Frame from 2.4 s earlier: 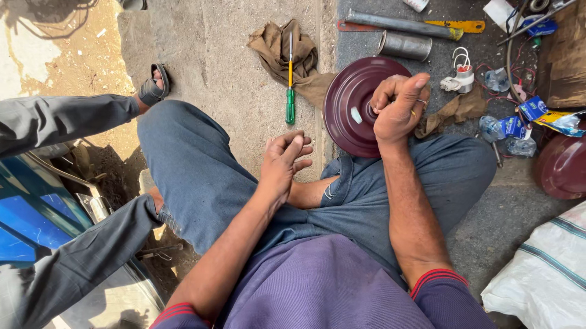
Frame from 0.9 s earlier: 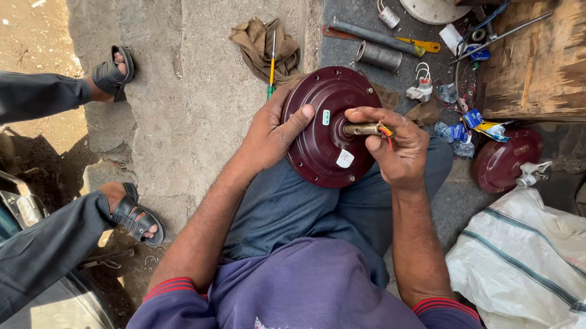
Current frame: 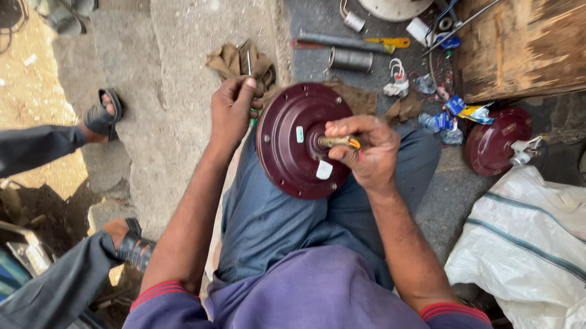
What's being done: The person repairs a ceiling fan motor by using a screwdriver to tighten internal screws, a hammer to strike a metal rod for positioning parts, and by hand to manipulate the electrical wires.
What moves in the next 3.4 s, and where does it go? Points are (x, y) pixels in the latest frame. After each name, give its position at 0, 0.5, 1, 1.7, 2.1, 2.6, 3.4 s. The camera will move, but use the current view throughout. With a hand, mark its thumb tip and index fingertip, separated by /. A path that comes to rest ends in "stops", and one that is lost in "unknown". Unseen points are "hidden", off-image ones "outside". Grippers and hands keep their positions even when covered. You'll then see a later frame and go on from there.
maroon ceiling fan motor with shaft and wires: (307, 140) (309, 180) (327, 172) (298, 142) (307, 133) (300, 134) (305, 131)
small yellow tester screwdriver: hidden hidden hidden hidden (469, 156) (294, 155) (265, 142)
left hand: (251, 80)/(256, 80) (310, 102)/(307, 89) (304, 108)/(297, 90) (268, 106)/(267, 81) (274, 117)/(278, 84) (311, 177)/(304, 117) (265, 156)/(252, 136)
right hand: (335, 155)/(343, 132) (303, 224)/(304, 205) (315, 220)/(303, 202) (426, 174)/(437, 170) (442, 168)/(446, 163) (320, 152)/(306, 139) (328, 98)/(330, 105)

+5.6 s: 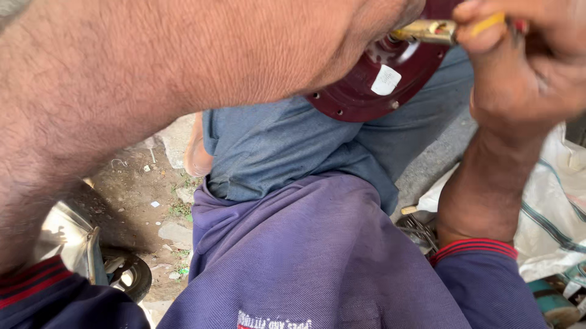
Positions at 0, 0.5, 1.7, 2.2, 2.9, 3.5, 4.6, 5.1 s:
maroon ceiling fan motor with shaft and wires: (380, 50) (382, 53) (378, 33) (383, 40) (380, 38) (377, 41) hidden (364, 36)
small yellow tester screwdriver: hidden hidden (369, 30) (413, 4) outside outside (339, 32) (357, 21)
right hand: (455, 32)/(468, 20) (459, 27)/(458, 24) (416, 47)/(430, 44) (421, 36)/(431, 35) (404, 43)/(419, 53) (400, 23)/(420, 22) unknown

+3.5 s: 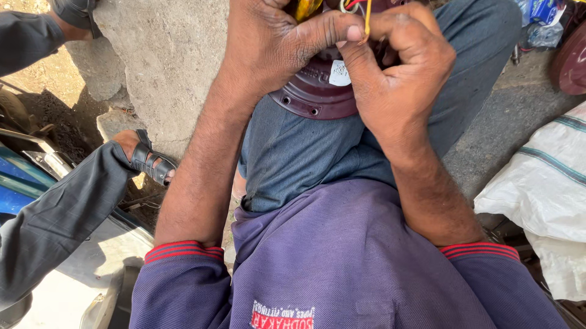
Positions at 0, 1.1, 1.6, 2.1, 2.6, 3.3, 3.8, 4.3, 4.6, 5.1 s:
maroon ceiling fan motor with shaft and wires: (328, 51) hidden (321, 49) (316, 53) (321, 61) (317, 48) (313, 43) (311, 45) (308, 45) (310, 49)
small yellow tester screwdriver: (307, 9) (272, 54) (285, 42) (279, 34) (298, 43) (325, 56) (343, 6) outside outside (291, 11)
left hand: (357, 28)/(333, 17) (269, 83)/(254, 63) (269, 65)/(247, 53) (283, 58)/(274, 47) (303, 98)/(304, 68) (282, 96)/(287, 71) (368, 33)/(355, 7) (358, 22)/outside (348, 11)/(337, 7) (297, 15)/(306, 34)

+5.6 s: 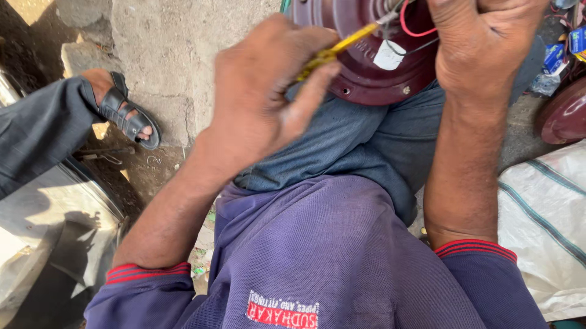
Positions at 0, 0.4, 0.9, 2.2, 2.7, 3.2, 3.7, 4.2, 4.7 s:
maroon ceiling fan motor with shaft and wires: (371, 32) (371, 34) (378, 34) (383, 39) (374, 38) (386, 36) (391, 38) (389, 27) (399, 17)
small yellow tester screwdriver: (337, 48) (365, 38) hidden hidden hidden hidden (403, 26) hidden hidden
left hand: (333, 61)/(326, 33) (357, 63)/(352, 39) (360, 35)/(359, 18) unknown
right hand: outside (447, 0)/(440, 1) (433, 13)/(433, 9) (435, 18)/(435, 9) (427, 21)/(425, 9) (448, 13)/outside (446, 25)/outside (429, 29)/outside (403, 31)/(430, 3)

